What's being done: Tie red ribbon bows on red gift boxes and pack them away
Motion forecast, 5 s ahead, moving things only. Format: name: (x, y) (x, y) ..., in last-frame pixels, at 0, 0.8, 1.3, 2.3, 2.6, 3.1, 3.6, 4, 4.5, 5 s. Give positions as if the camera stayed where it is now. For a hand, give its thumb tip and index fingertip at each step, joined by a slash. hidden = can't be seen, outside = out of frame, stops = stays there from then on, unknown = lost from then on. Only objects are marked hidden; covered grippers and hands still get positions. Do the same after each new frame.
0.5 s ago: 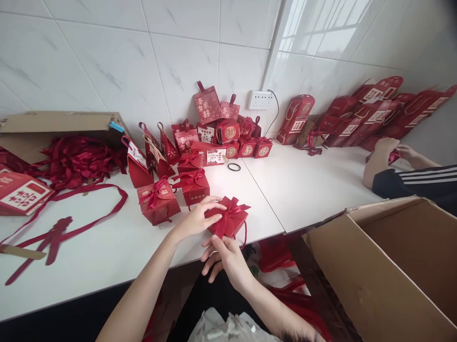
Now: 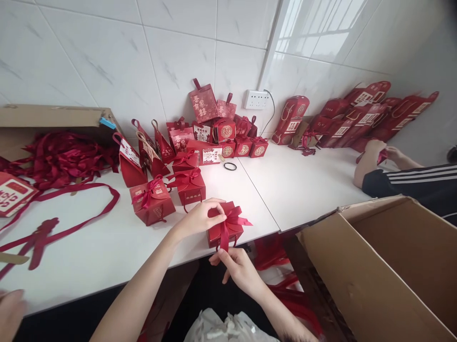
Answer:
left hand: (225, 214)/(224, 218) (226, 219)/(223, 221) (226, 219)/(223, 221) (210, 214)/(204, 225) (212, 215)/(208, 227) (211, 217)/(205, 228) (223, 212)/(227, 215) (229, 220)/(231, 221) stops
right hand: (218, 247)/(208, 263) (209, 259)/(199, 274) (245, 219)/(251, 234) (232, 211)/(236, 217) (237, 209)/(245, 221) (241, 211)/(247, 223) (216, 249)/(212, 233) (228, 245)/(219, 245) (222, 254)/(215, 253) (248, 232)/(253, 245)

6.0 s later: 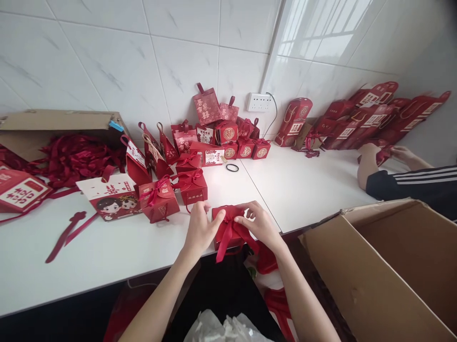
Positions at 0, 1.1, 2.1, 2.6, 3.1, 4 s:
red gift box with ribbon bow: (230, 226) (235, 232) (237, 229) (239, 229) (238, 227) (273, 222)
left hand: (221, 211)/(214, 210) (224, 216)/(217, 228) (223, 217)/(233, 220) (237, 223)/(235, 219) (237, 234)/(233, 207) (270, 245)/(279, 249)
right hand: (236, 216)/(238, 210) (244, 215)/(247, 224) (237, 249)/(233, 250) (249, 254)/(245, 255) (251, 210)/(258, 225) (268, 242)/(297, 207)

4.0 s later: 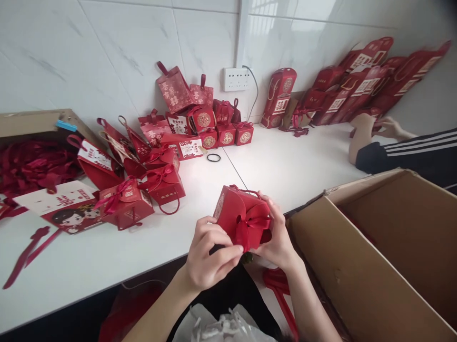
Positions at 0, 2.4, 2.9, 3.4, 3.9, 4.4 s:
red gift box with ribbon bow: (164, 184) (164, 184) (164, 184) (158, 194) (203, 192) (203, 194)
left hand: (237, 247)/(243, 251) (341, 241)/(343, 205) (112, 208)/(106, 198) (134, 217)/(140, 209) (182, 211)/(187, 206) (192, 194)/(193, 189)

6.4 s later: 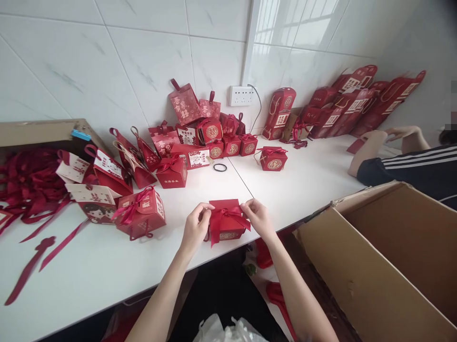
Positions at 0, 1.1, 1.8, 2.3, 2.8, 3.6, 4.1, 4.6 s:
red gift box with ribbon bow: (226, 220) (226, 217) (373, 233) outside outside outside (451, 265) (456, 268)
left hand: (208, 211)/(213, 212) (213, 207)/(210, 210) (301, 217)/(308, 217) (390, 260)/(396, 248) unknown
right hand: (243, 201)/(245, 209) (225, 236)/(232, 193) (421, 244)/(392, 226) outside outside outside outside outside

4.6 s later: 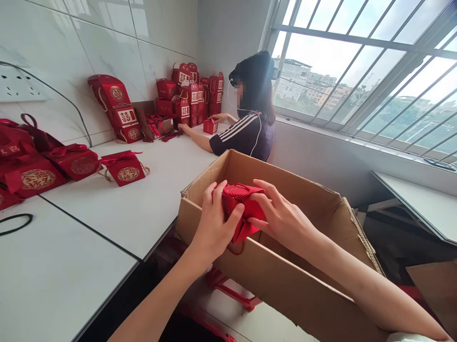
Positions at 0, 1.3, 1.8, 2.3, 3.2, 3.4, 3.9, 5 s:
red gift box with ribbon bow: (243, 211) (240, 212) (236, 204) (245, 221) (237, 212) (234, 216) (247, 211) (268, 176)
left hand: (239, 204)/(227, 181) (225, 198)/(216, 176) (212, 201)/(215, 181) (207, 214)/(216, 174) (217, 199)/(232, 201) (219, 204)/(221, 208) (204, 231)/(210, 233) (226, 213)/(227, 219)
right hand: (249, 216)/(249, 200) (251, 199)/(245, 184) (268, 197)/(248, 179) (273, 232)/(262, 176) (245, 249)/(243, 234) (255, 243)/(278, 196) (255, 234)/(270, 175) (278, 175)/(263, 180)

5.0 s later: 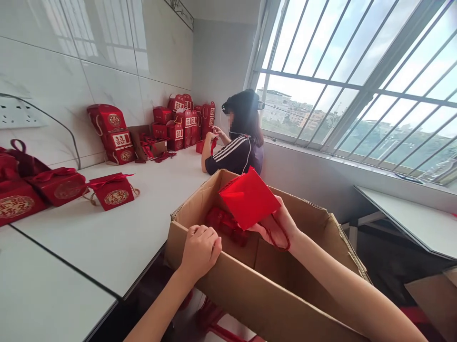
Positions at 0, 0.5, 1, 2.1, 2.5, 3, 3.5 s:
red gift box with ribbon bow: (249, 199) (255, 218) (252, 224) (251, 217) (271, 252) stops
left hand: (218, 236)/(219, 242) (217, 237)/(216, 247) (221, 235)/(219, 244) (282, 278)/(283, 278) (228, 239)/(227, 248) stops
right hand: (265, 195)/(252, 200) (269, 235)/(266, 218) (269, 236)/(265, 238) (265, 211)/(241, 219) (286, 257)/(278, 251) unknown

